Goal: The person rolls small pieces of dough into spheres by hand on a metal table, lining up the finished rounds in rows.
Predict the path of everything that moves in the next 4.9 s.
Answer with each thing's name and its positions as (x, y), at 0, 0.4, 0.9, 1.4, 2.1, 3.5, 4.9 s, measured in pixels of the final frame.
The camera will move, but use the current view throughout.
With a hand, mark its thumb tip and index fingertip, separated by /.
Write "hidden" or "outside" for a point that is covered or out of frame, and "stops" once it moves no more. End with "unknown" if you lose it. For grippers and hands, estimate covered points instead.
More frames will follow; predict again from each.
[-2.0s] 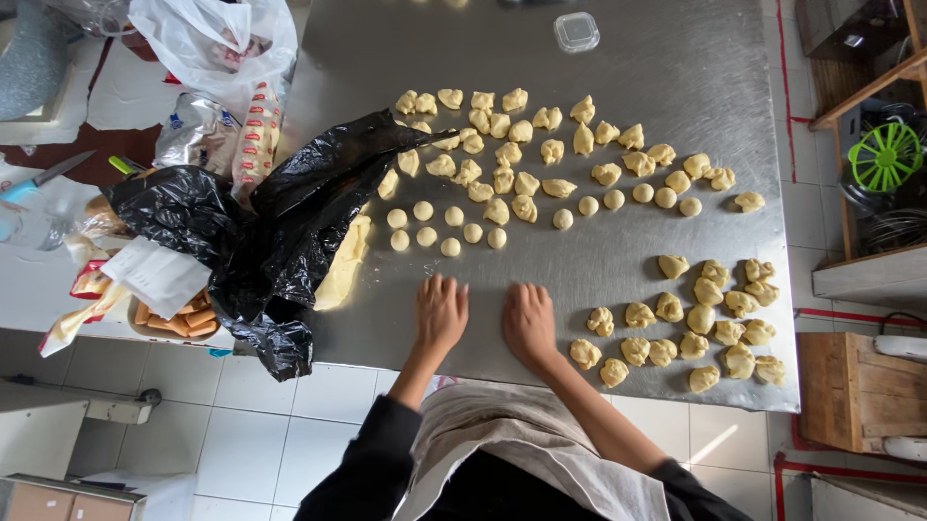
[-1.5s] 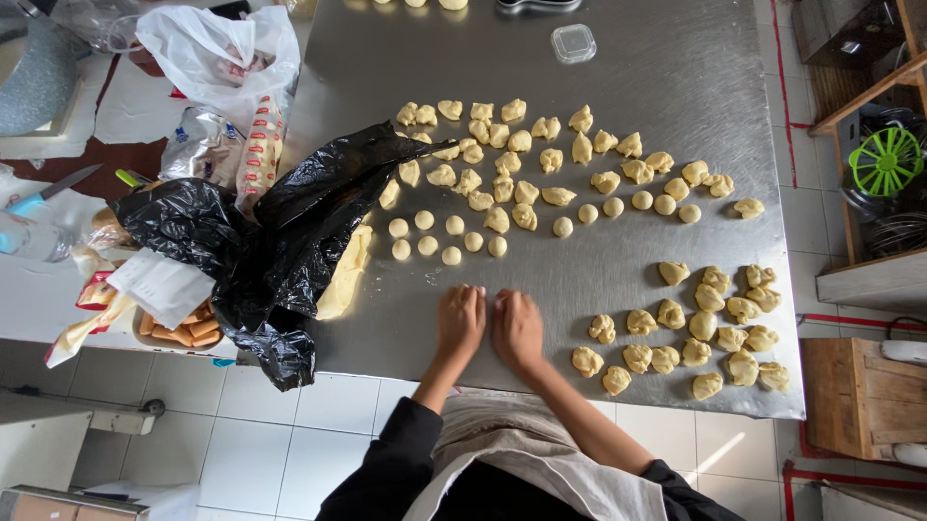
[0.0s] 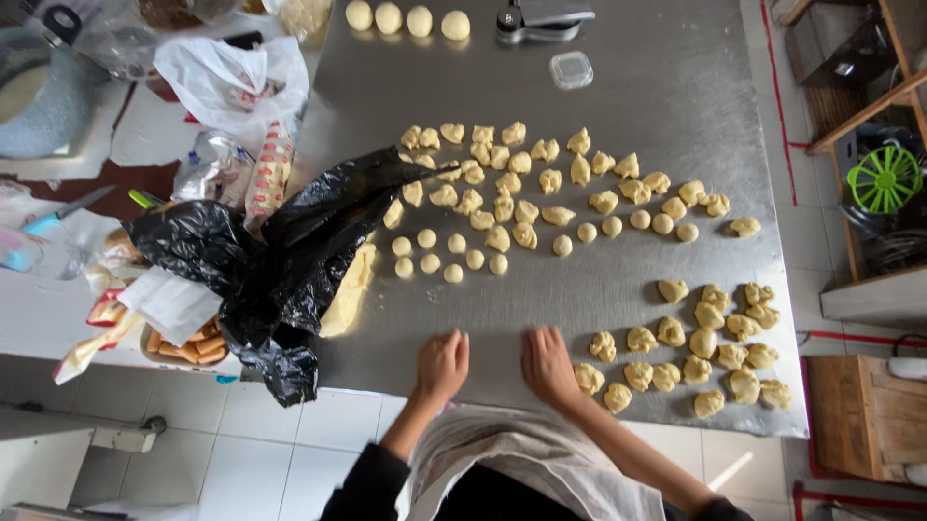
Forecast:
small dough piece: (445, 353) (440, 339) (455, 310) (472, 318) (445, 314) (469, 326) (619, 244)
small dough piece: (543, 352) (541, 343) (524, 318) (511, 326) (534, 323) (507, 342) (652, 236)
small dough piece: (603, 346) (603, 346) (603, 346) (603, 346) (603, 346) (603, 346) (464, 341)
small dough piece: (672, 289) (672, 289) (672, 289) (672, 289) (672, 289) (672, 289) (539, 341)
left hand: (469, 333)/(462, 344) (464, 317)/(456, 328) (476, 300)/(472, 309) (484, 315)/(479, 322) (468, 302)/(458, 317) (485, 326)/(468, 308) (482, 334)/(469, 329)
right hand: (523, 341)/(522, 330) (521, 332)/(521, 318) (510, 319)/(511, 305) (497, 331)/(497, 315) (515, 319)/(516, 310) (500, 352)/(507, 324) (530, 333)/(535, 316)

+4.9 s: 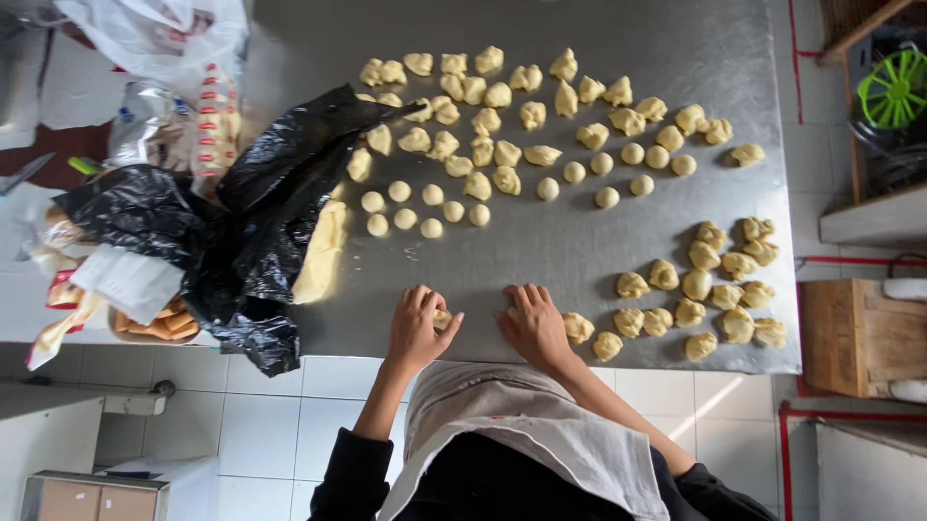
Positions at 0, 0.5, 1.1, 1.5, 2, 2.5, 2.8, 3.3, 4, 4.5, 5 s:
small dough piece: (440, 318) (411, 309) (456, 294) (444, 287) (449, 310) (431, 316) (449, 313) (422, 310) (444, 313) (434, 305) (517, 221)
small dough piece: (519, 313) (528, 312) (498, 303) (493, 299) (508, 325) (536, 317) (504, 323) (530, 306) (512, 317) (507, 308) (558, 211)
left hand: (462, 306)/(448, 301) (441, 294)/(433, 300) (479, 292)/(472, 293) (466, 277)/(458, 289) (467, 290)/(459, 303) (460, 292)/(451, 307) (463, 293)/(458, 301) (448, 288)/(439, 302) (461, 291)/(452, 301) (455, 310)/(419, 281) (521, 229)/(515, 206)
right hand: (512, 301)/(516, 283) (523, 282)/(524, 276) (492, 304)/(492, 292) (483, 300)/(483, 288) (498, 311)/(498, 298) (514, 302)/(514, 288) (494, 312)/(495, 299) (509, 289)/(509, 274) (500, 304)/(499, 292) (490, 321)/(511, 282) (555, 226)/(570, 202)

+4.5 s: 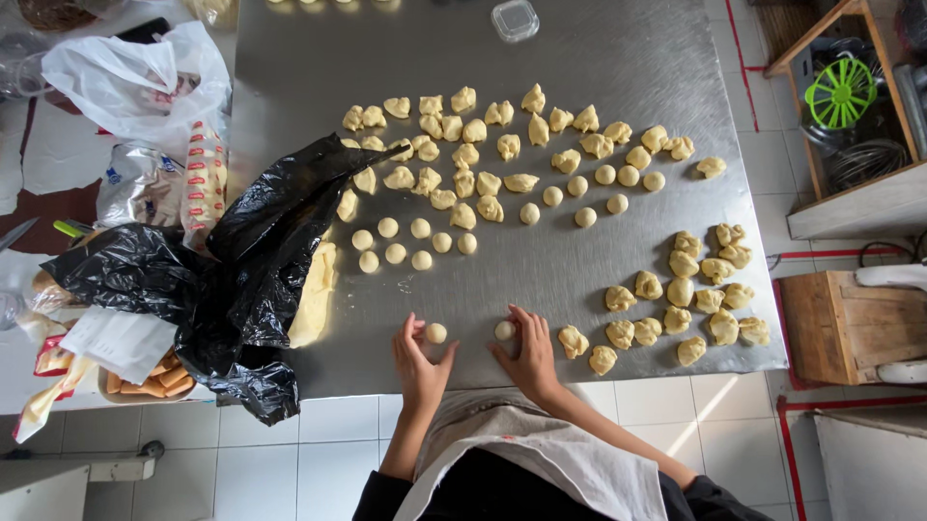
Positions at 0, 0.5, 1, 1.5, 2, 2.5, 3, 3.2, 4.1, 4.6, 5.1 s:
small dough piece: (435, 333) (510, 246) (512, 253) stops
small dough piece: (505, 330) (548, 233) (549, 243) stops
small dough piece: (572, 342) (572, 342) (562, 343) (484, 313) (463, 343) (449, 362) (423, 341) (453, 318) (465, 353) (463, 335) (464, 349)
small dough piece: (620, 298) (620, 298) (614, 293) (529, 299) (528, 335) (540, 359) (558, 329) (518, 310) (510, 339) (515, 331) (523, 349)
left hand: (455, 337)/(418, 311) (511, 253)/(505, 232) (554, 349)/(557, 339) (499, 318)/(495, 309) (483, 327)/(470, 340) (470, 331)/(458, 350) (454, 312)/(443, 332) (472, 297)/(461, 316) (485, 330)/(477, 341) (487, 311)/(478, 321) (488, 323)/(480, 329)
right hand: (490, 345)/(507, 305) (544, 247)/(556, 224) (602, 299)/(600, 277) (512, 294)/(518, 285) (515, 325)/(517, 309) (521, 339)/(522, 325) (536, 313)/(536, 298) (506, 306)/(509, 289) (499, 331)/(498, 319) (508, 323)/(506, 308) (516, 337)/(519, 319)

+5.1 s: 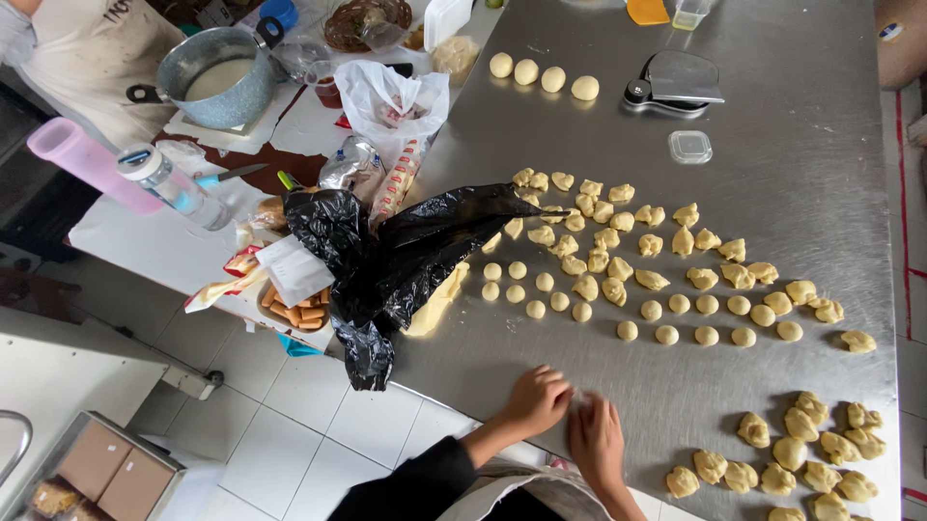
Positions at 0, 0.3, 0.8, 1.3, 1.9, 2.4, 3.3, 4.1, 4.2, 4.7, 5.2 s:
small dough piece: (543, 391) (545, 351) (523, 343) (537, 344) (532, 372) (515, 374) (510, 386) (690, 359) stops
small dough piece: (594, 420) (631, 380) (612, 373) (609, 363) (581, 392) (574, 410) (575, 419) (750, 358) stops
small dough piece: (710, 465) (710, 465) (710, 465) (710, 465) (710, 465) (710, 465) (710, 465) (710, 465) (710, 465) (697, 425) (567, 358)
small dough piece: (753, 430) (753, 430) (753, 430) (753, 430) (753, 430) (753, 430) (753, 430) (753, 430) (753, 430) (770, 381) (631, 378)
left hand: (566, 383)/(555, 386) (572, 358)/(560, 357) (552, 339)/(540, 346) (566, 337)/(556, 342) (563, 366)/(554, 369) (549, 357)/(532, 371) (539, 391)/(517, 355) (666, 372)/(677, 334) (661, 377)/(682, 349) (677, 433)/(683, 422) (575, 369)/(570, 363)
right hand: (586, 411)/(595, 395) (622, 369)/(630, 360) (605, 367)/(610, 356) (602, 354)/(611, 343) (581, 381)/(586, 368) (572, 394)/(580, 380) (552, 408)/(586, 384) (716, 367)/(739, 351) (726, 385)/(751, 372) (752, 400)/(759, 380) (606, 374)/(614, 367)

